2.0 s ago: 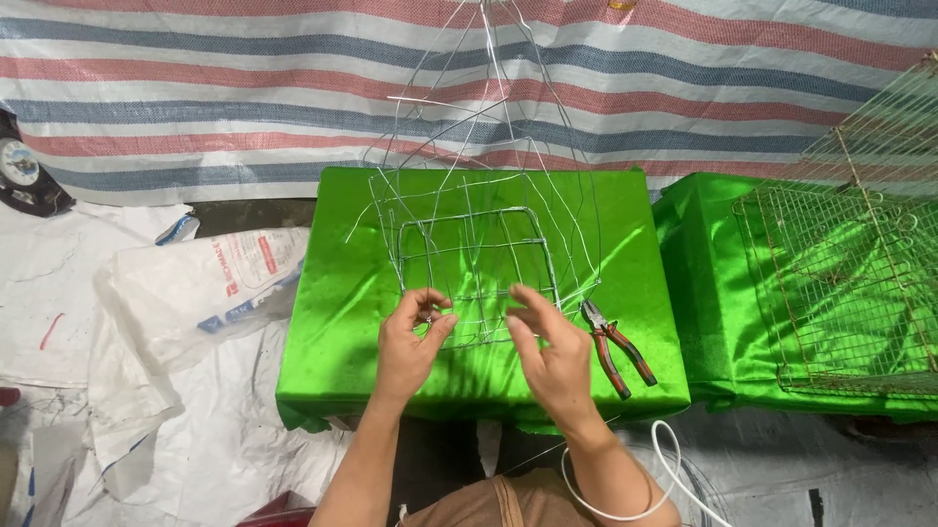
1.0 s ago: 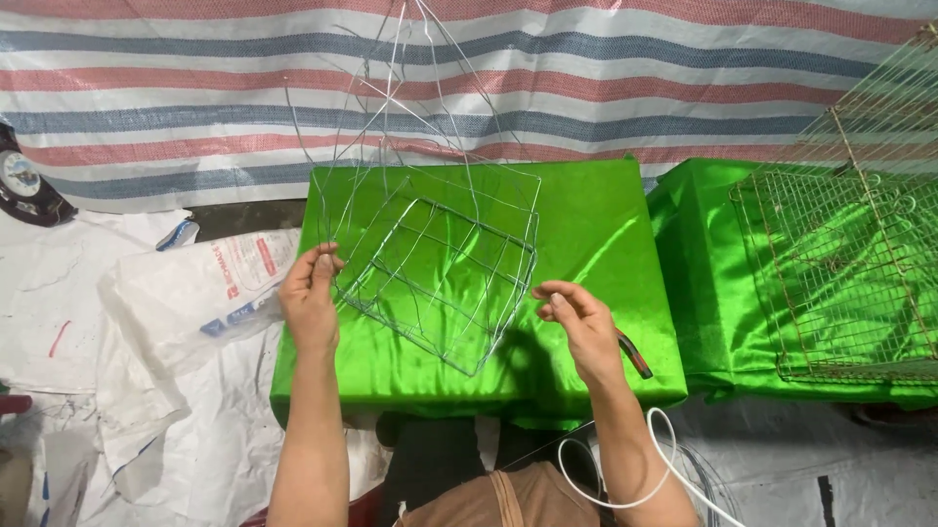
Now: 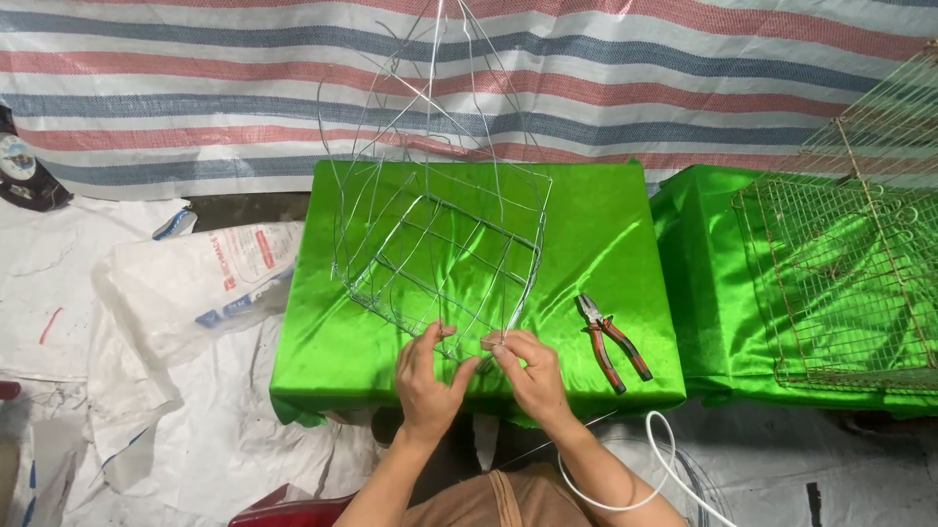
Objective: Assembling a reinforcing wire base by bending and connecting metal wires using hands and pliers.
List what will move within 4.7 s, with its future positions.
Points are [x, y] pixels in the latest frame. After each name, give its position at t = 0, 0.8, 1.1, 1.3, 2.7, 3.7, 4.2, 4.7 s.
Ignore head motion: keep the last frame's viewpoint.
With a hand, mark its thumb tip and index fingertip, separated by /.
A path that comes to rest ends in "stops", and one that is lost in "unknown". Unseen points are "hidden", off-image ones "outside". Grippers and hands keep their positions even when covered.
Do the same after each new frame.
silver wire cage frame: [443, 237] [443, 244] [442, 244] [440, 243] [469, 237] [461, 235] stops
left hand: [477, 357]/[439, 324] [452, 371]/[442, 351] [466, 367]/[451, 342] [474, 364]/[470, 338] [390, 337]/[403, 329] [459, 323]/[460, 318] [454, 322]/[461, 322] [460, 326]/[470, 329]
right hand: [495, 347]/[482, 343] [469, 367]/[453, 356] [480, 373]/[467, 365] [504, 357]/[495, 346] [591, 259]/[582, 251] [477, 303]/[468, 274] [477, 276]/[469, 255] [534, 200]/[537, 143]

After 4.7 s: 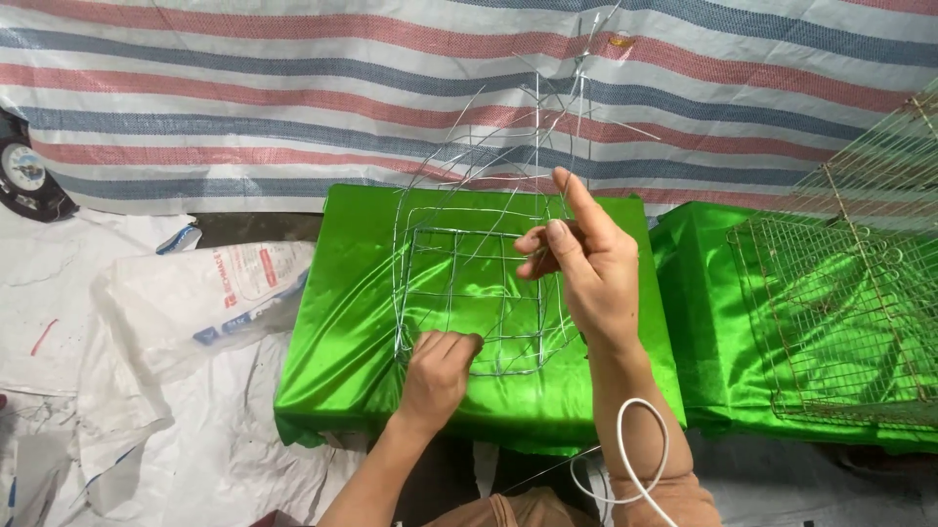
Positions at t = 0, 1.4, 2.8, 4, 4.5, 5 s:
red-handled pliers: [613, 360] [613, 360] [572, 373] [537, 324] [607, 324] [620, 340]
left hand: [472, 345]/[481, 348] [472, 337]/[478, 338] [463, 324]/[465, 327] [467, 322]/[472, 327] [470, 318]/[482, 315] [471, 322]/[475, 319]
right hand: [554, 225]/[558, 173] [459, 309]/[451, 304] [582, 391]/[578, 376] [562, 324]/[540, 312] [606, 327]/[612, 332] [614, 350]/[626, 338]

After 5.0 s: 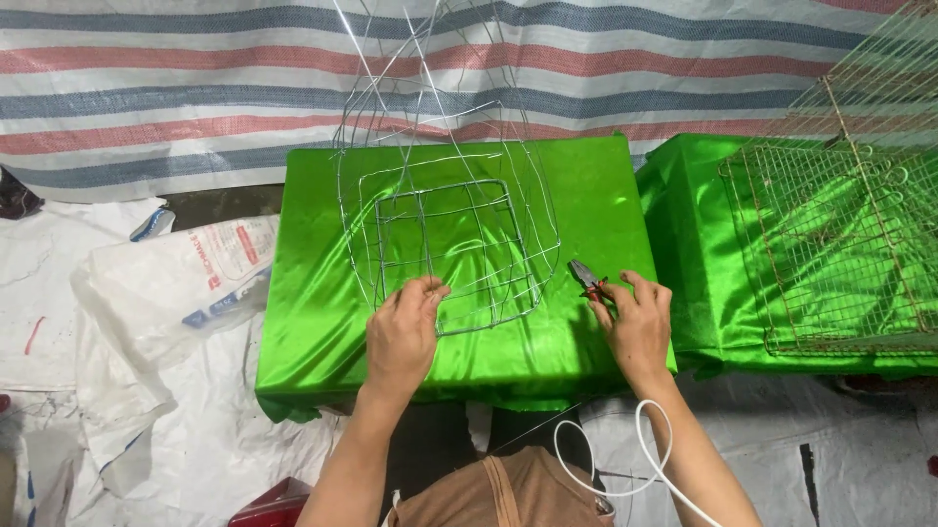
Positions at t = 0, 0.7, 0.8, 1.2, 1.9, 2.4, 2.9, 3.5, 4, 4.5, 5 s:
silver wire cage frame: [447, 208] [441, 214] [438, 213] [437, 210] [446, 226] [440, 246] [438, 247] [424, 255] [439, 243] [445, 243] [438, 245]
red-handled pliers: [601, 293] [605, 313] stops
left hand: [434, 291]/[439, 287] [417, 291]/[431, 298] [423, 291]/[439, 296] [441, 299]/[447, 306] [387, 315]/[396, 319] [354, 295]/[373, 296] [358, 301]/[374, 297] [362, 315]/[374, 297] [358, 308]/[370, 291] [344, 307]/[358, 291] [332, 303]/[344, 285]
right hand: [597, 303]/[608, 291] [410, 273]/[400, 273] [416, 261]/[412, 256] [408, 239]/[405, 244] [451, 275]/[452, 244] [555, 265]/[548, 245] [450, 316]/[443, 315] [379, 318]/[373, 314] [551, 261]/[557, 232] [546, 264]/[543, 255] [534, 267]/[534, 260]

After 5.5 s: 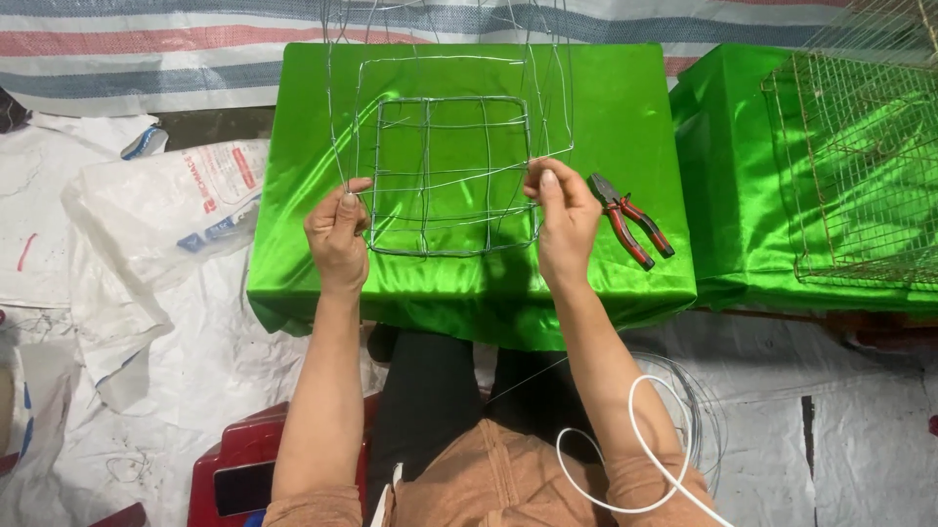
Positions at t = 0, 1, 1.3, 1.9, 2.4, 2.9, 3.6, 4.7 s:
silver wire cage frame: [451, 135] [439, 121] [430, 122] [426, 90] [431, 67] [430, 83] [432, 93] [420, 72]
left hand: [350, 195]/[365, 179] [345, 199]/[360, 188] [341, 195]/[357, 183] [310, 194]/[286, 169] [436, 66]/outside [443, 69]/outside [441, 72]/[416, 15] outside
right hand: [547, 177]/[538, 164] [514, 149]/[503, 131] [492, 151]/[493, 108] [495, 125]/[502, 66] outside [420, 72]/outside [395, 45]/outside outside

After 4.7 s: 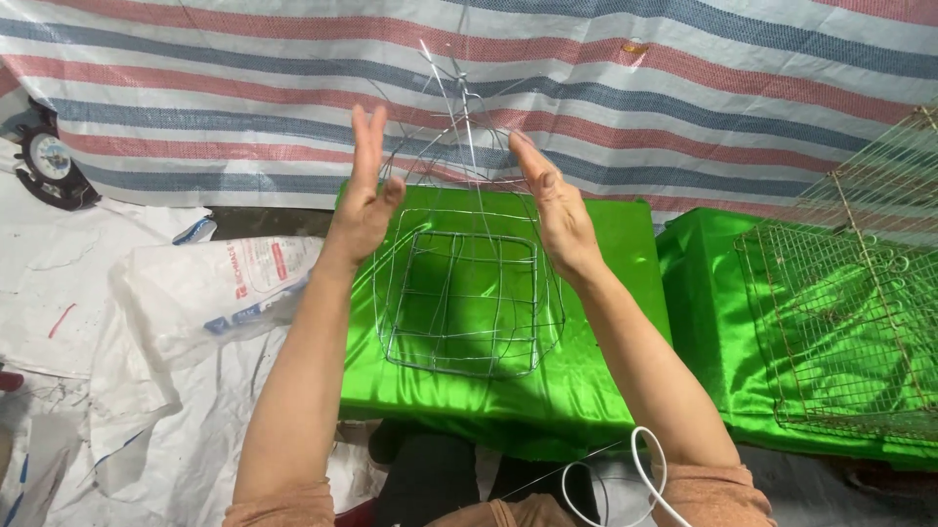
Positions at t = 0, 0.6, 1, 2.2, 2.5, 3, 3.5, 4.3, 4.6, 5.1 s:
left hand: [400, 176]/[362, 105] [403, 163]/[411, 120] [417, 183]/[427, 130] [456, 198]/[455, 161] [410, 180]/[421, 166] [442, 197]/[451, 157] [442, 174]/[457, 183] [424, 233]/[402, 156] [433, 195]/[439, 207] [446, 168]/[437, 126]
right hand: [549, 169]/[515, 132] [484, 191]/[492, 143] [459, 194]/[474, 155] [471, 168]/[473, 177] [470, 173]/[475, 182] [474, 171]/[468, 178] [462, 166]/[455, 144] [457, 163]/[456, 155] stops

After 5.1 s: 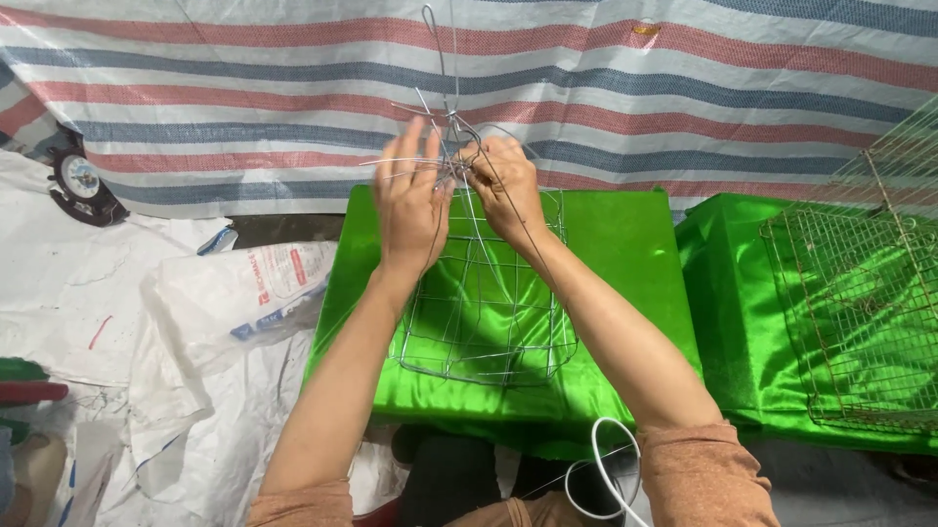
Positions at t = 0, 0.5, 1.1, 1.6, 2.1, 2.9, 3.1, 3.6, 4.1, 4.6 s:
left hand: [448, 173]/[437, 130] [480, 156]/[481, 145] [475, 161]/[482, 149] [479, 153]/[486, 144] [475, 152]/[484, 142] [468, 159]/[485, 147] [472, 157]/[483, 140] [478, 147]/[483, 136] [479, 153]/[484, 146] [483, 157]/[484, 144]
right hand: [457, 164]/[452, 162] [458, 168]/[467, 178] [557, 206]/[505, 151] [479, 205]/[496, 161] [537, 193]/[542, 200] [501, 120]/[502, 124] [507, 125]/[514, 133] [507, 157]/[500, 188] [514, 172]/[500, 189] [492, 174]/[486, 208]

